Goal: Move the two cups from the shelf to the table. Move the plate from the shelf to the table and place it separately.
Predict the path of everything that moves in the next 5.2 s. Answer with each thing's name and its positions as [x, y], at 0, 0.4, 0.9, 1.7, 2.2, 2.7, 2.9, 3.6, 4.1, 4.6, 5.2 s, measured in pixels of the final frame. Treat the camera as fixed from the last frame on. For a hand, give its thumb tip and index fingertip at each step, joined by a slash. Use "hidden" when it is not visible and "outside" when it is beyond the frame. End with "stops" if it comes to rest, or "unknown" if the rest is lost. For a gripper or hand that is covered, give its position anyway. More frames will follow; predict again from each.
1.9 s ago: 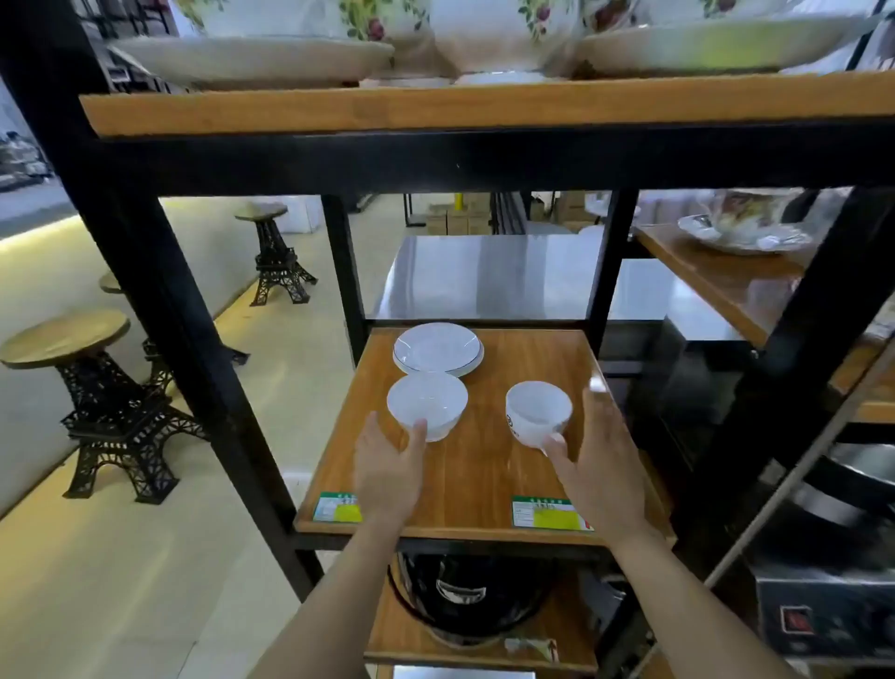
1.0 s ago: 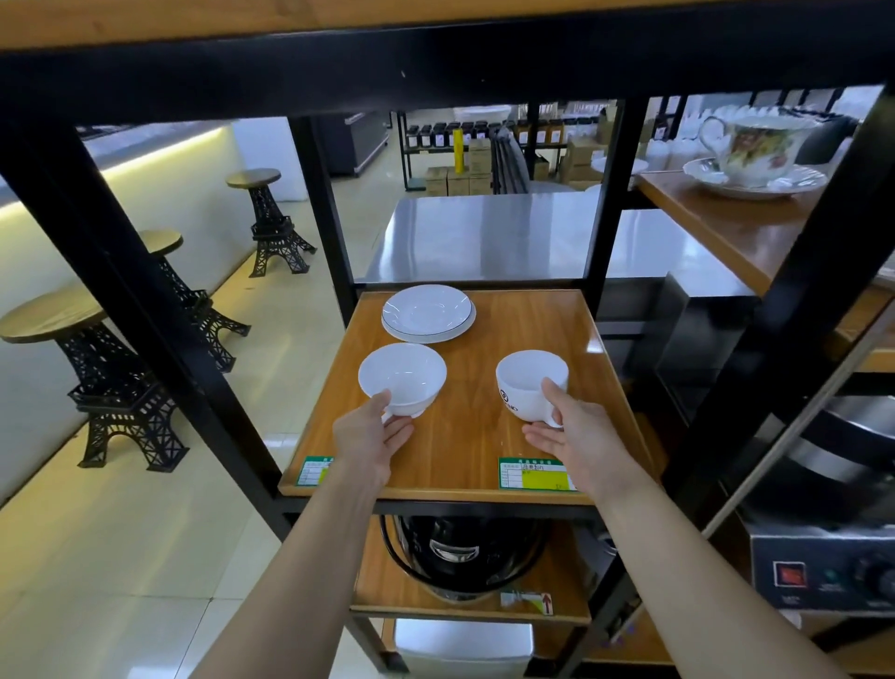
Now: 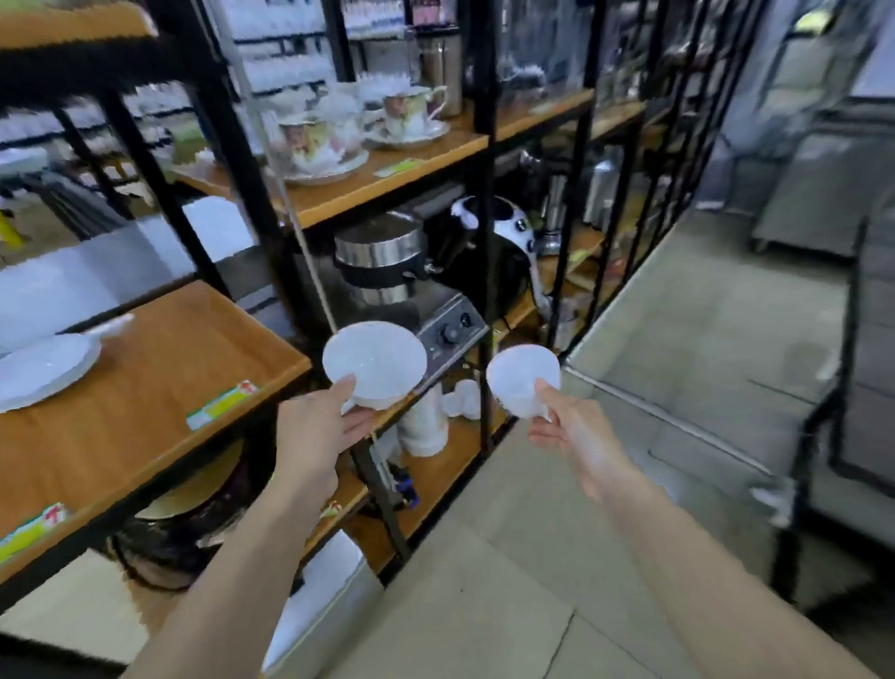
wide white cup: [375, 364] [745, 332] outside outside outside stops
small white cup with logo: [523, 379] outside outside outside outside outside stops
left hand: [357, 373]/[340, 375] [739, 336]/[706, 338] outside outside outside outside outside [615, 401]/[523, 351] [197, 433]/[89, 421] [15, 409]/outside outside
right hand: [535, 380]/[529, 404] outside outside outside outside outside outside [676, 390]/[664, 288] [254, 397]/[241, 287] [100, 342]/[100, 270] [47, 336]/[103, 316]

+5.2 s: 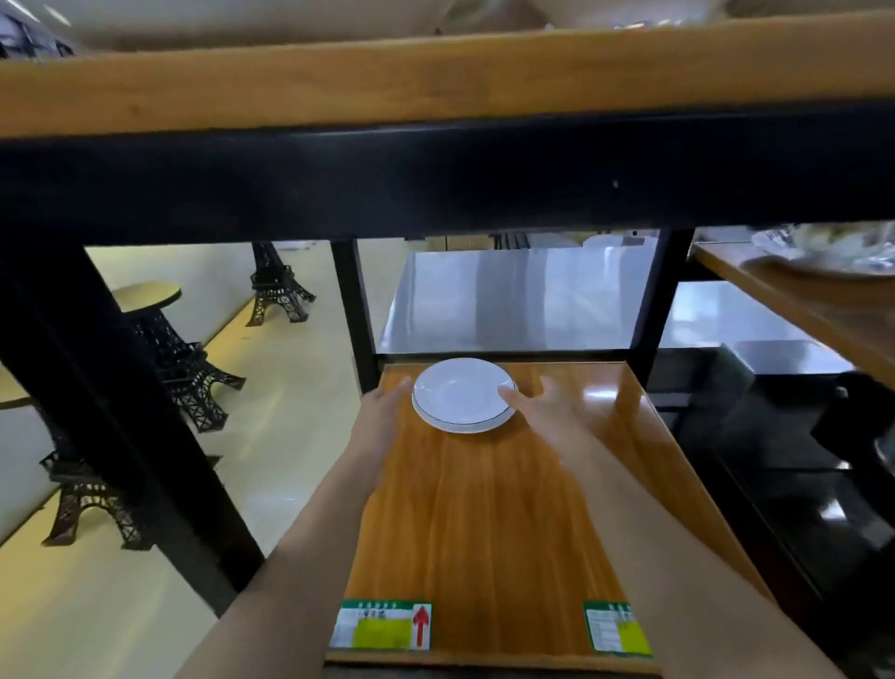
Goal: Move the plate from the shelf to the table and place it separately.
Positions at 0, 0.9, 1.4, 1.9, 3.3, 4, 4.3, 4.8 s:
white saucer with dark rim: [463, 391] [464, 395] [497, 482] outside hidden hidden hidden hidden
plain white saucer: [463, 412] [464, 421] [501, 521] outside hidden hidden hidden hidden
left hand: [414, 380]/[403, 387] [440, 414]/[423, 407] [477, 512]/[453, 467] outside unknown
right hand: [497, 383]/[538, 374] [500, 409]/[523, 372] [545, 499]/[543, 458] outside unknown

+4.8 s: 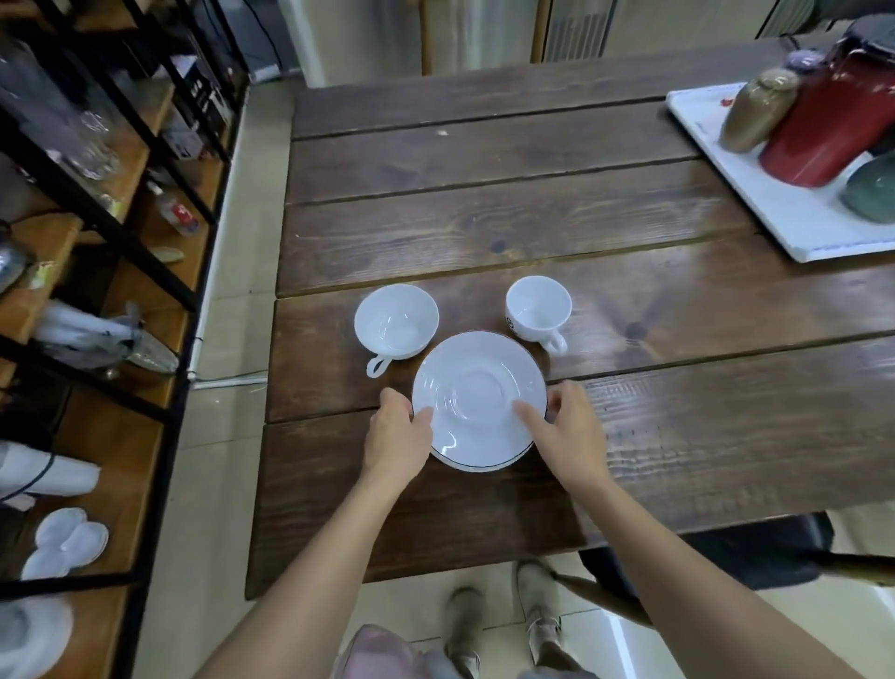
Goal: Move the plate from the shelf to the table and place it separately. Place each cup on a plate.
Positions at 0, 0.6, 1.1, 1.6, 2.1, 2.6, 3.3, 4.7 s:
small white cup with logo: [538, 309] [538, 309] [538, 309] [538, 309] [537, 307] [624, 317] [651, 371] [647, 372]
white saucer with dark rim: [478, 399] [659, 376] [638, 387] stops
left hand: [423, 403]/[413, 411] [603, 373]/[592, 363] [588, 391]/[574, 379] [533, 320]/[517, 315] [544, 327]/[515, 289] [624, 346]/[592, 293] [647, 398]/[618, 342] [388, 357]/[375, 297]
right hand: [518, 399]/[543, 412] [701, 381]/[718, 394] [681, 385]/[707, 401] [612, 321]/[618, 317] [546, 344]/[540, 287] [622, 357]/[640, 305] [653, 405]/[670, 358] [404, 356]/[414, 296]

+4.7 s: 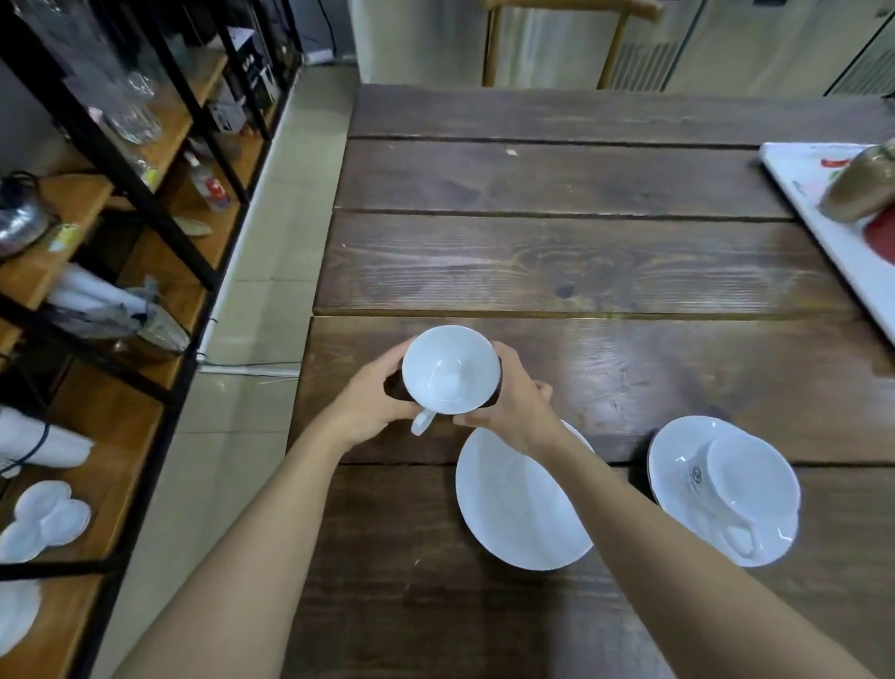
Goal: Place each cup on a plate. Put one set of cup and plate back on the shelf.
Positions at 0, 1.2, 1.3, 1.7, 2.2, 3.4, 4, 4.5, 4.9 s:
wide white cup: [450, 371] [537, 473] [538, 474] [537, 473] [528, 472] hidden hidden hidden hidden
left hand: [435, 411]/[429, 337] [529, 515]/[493, 437] [528, 513]/[496, 434] [488, 433]/[436, 416] [503, 465]/[454, 449] unknown
right hand: [454, 412]/[474, 342] [551, 528]/[562, 431] [557, 530]/[562, 431] [590, 450]/[595, 462] [545, 468]/[570, 451] unknown

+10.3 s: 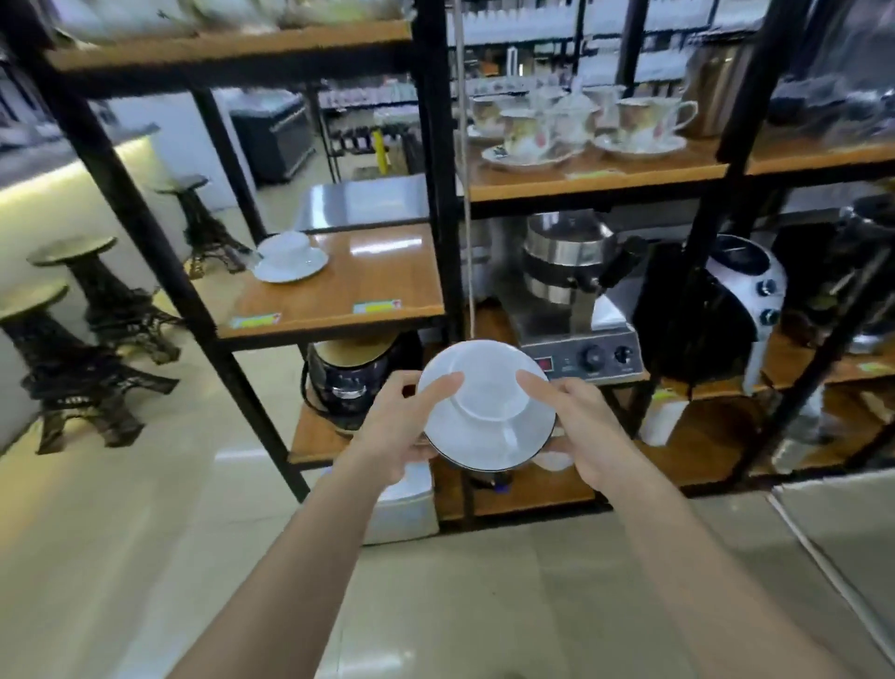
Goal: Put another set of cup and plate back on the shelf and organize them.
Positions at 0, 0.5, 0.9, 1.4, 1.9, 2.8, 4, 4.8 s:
small white cup with logo: [491, 382] [376, 301] [354, 255] [364, 222] [366, 233] stops
white saucer with dark rim: [487, 414] [380, 324] [358, 273] [367, 238] [370, 248] stops
left hand: [460, 368]/[441, 375] [354, 298]/[354, 310] [338, 253]/[337, 264] [351, 214]/[351, 235] [355, 225]/[348, 234] [344, 212]/[361, 230] [239, 224]/[252, 237] [248, 244]/[250, 255]
right hand: [516, 372]/[528, 385] [393, 293]/[401, 312] [375, 249]/[386, 264] [385, 214]/[404, 228] [386, 227]/[405, 238] [396, 221]/[393, 232] [305, 207]/[309, 224] [317, 233]/[319, 242]

